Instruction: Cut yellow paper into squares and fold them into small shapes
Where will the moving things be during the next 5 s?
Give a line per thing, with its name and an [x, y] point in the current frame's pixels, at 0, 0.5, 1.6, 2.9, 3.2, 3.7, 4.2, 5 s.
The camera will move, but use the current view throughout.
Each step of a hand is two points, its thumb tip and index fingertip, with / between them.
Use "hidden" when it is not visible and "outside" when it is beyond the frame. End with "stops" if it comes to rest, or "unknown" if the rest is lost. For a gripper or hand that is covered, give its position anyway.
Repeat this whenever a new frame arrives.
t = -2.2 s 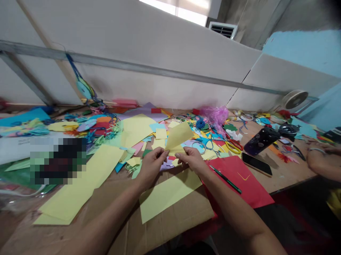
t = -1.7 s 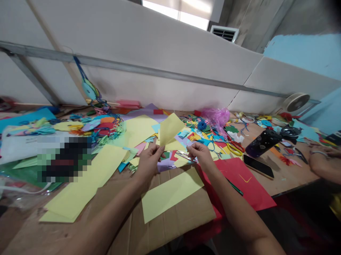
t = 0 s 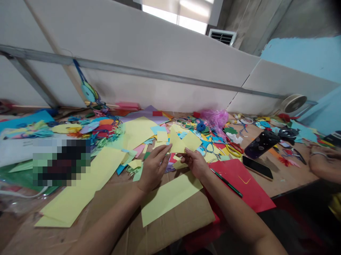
small yellow paper piece: [182, 142] [178, 147] [175, 148] [168, 142] [168, 143] [172, 145] [173, 146] [174, 147]
small metal scissors: hidden hidden [196, 162] [193, 146] [192, 151] [188, 154] stops
left hand: [168, 154]/[172, 144] [172, 153]/[171, 155] [174, 156]/[171, 152] [168, 151]/[163, 146] [168, 151]/[164, 146] [170, 153]/[166, 150] [171, 154]/[167, 151] [172, 155]/[168, 153]
right hand: [185, 148]/[180, 153] [180, 153]/[177, 158] [201, 163]/[197, 161] [194, 149]/[191, 151] [193, 149]/[190, 156] [190, 153]/[188, 160] stops

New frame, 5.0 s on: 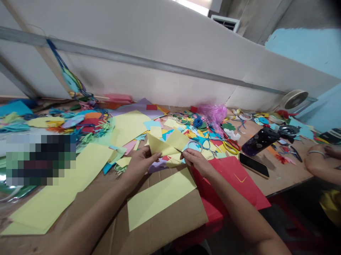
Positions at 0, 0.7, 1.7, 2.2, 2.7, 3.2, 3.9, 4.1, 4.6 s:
small yellow paper piece: [167, 145] [170, 147] [171, 148] [172, 149] [172, 151] [171, 150] [166, 155] [168, 158] [170, 152]
small metal scissors: [181, 152] [181, 153] [182, 154] [182, 154] [181, 155] [182, 150] [182, 147] [182, 146] [182, 144]
left hand: [164, 154]/[160, 151] [166, 156]/[163, 155] [168, 157]/[165, 154] [168, 157]/[166, 154] [170, 160]/[168, 155] [169, 158]/[167, 154] [159, 155]/[167, 149] [160, 153]/[165, 144] [165, 153]/[160, 160]
right hand: [183, 151]/[182, 159] [182, 152]/[183, 160] [182, 152]/[186, 162] [182, 152]/[186, 162] [181, 154]/[183, 160] [184, 149]/[182, 155] [173, 155]/[165, 150] [177, 154]/[171, 155] [180, 150]/[177, 142]

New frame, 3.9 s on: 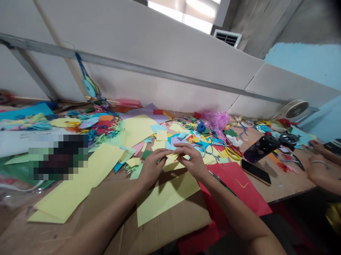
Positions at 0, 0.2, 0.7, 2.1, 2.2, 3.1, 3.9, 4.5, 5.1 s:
small yellow paper piece: [173, 157] [175, 160] [176, 155] [177, 151] [177, 151] [178, 151] stops
left hand: [167, 157]/[174, 152] [168, 155]/[172, 147] [172, 155]/[167, 162] [176, 157]/[170, 166] [176, 158]/[170, 167] [177, 160]/[172, 168] stops
right hand: [180, 157]/[173, 152] [183, 157]/[178, 158] [186, 152]/[184, 146] [179, 158]/[181, 159] [180, 158]/[182, 158] [181, 157]/[186, 157] [177, 159]/[178, 162] [180, 159]/[182, 161] [181, 158]/[186, 159]

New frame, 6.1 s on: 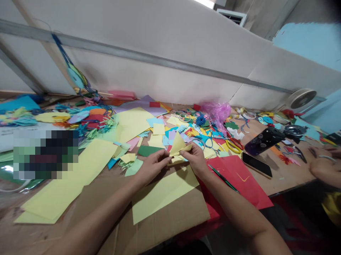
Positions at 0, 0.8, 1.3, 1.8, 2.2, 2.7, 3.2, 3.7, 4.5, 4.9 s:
right hand: [180, 151]/[187, 153] [178, 153]/[184, 154] [178, 153]/[183, 152] [177, 154]/[181, 143] [176, 153]/[180, 153] [177, 151]/[181, 152] [174, 154]/[178, 154] [175, 155]/[179, 156] [179, 154]/[179, 150] [179, 154]/[178, 150]

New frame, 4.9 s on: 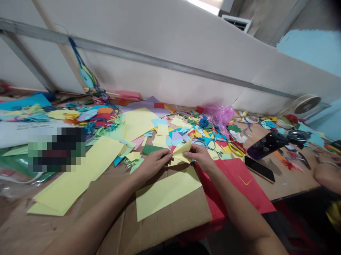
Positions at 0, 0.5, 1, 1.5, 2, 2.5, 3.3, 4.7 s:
right hand: [183, 154]/[182, 150] [184, 154]/[184, 152] [183, 154]/[182, 152] [182, 155]/[180, 152] [182, 155]/[182, 154] [182, 159]/[180, 155] [183, 153]/[182, 148] [178, 155]/[178, 156]

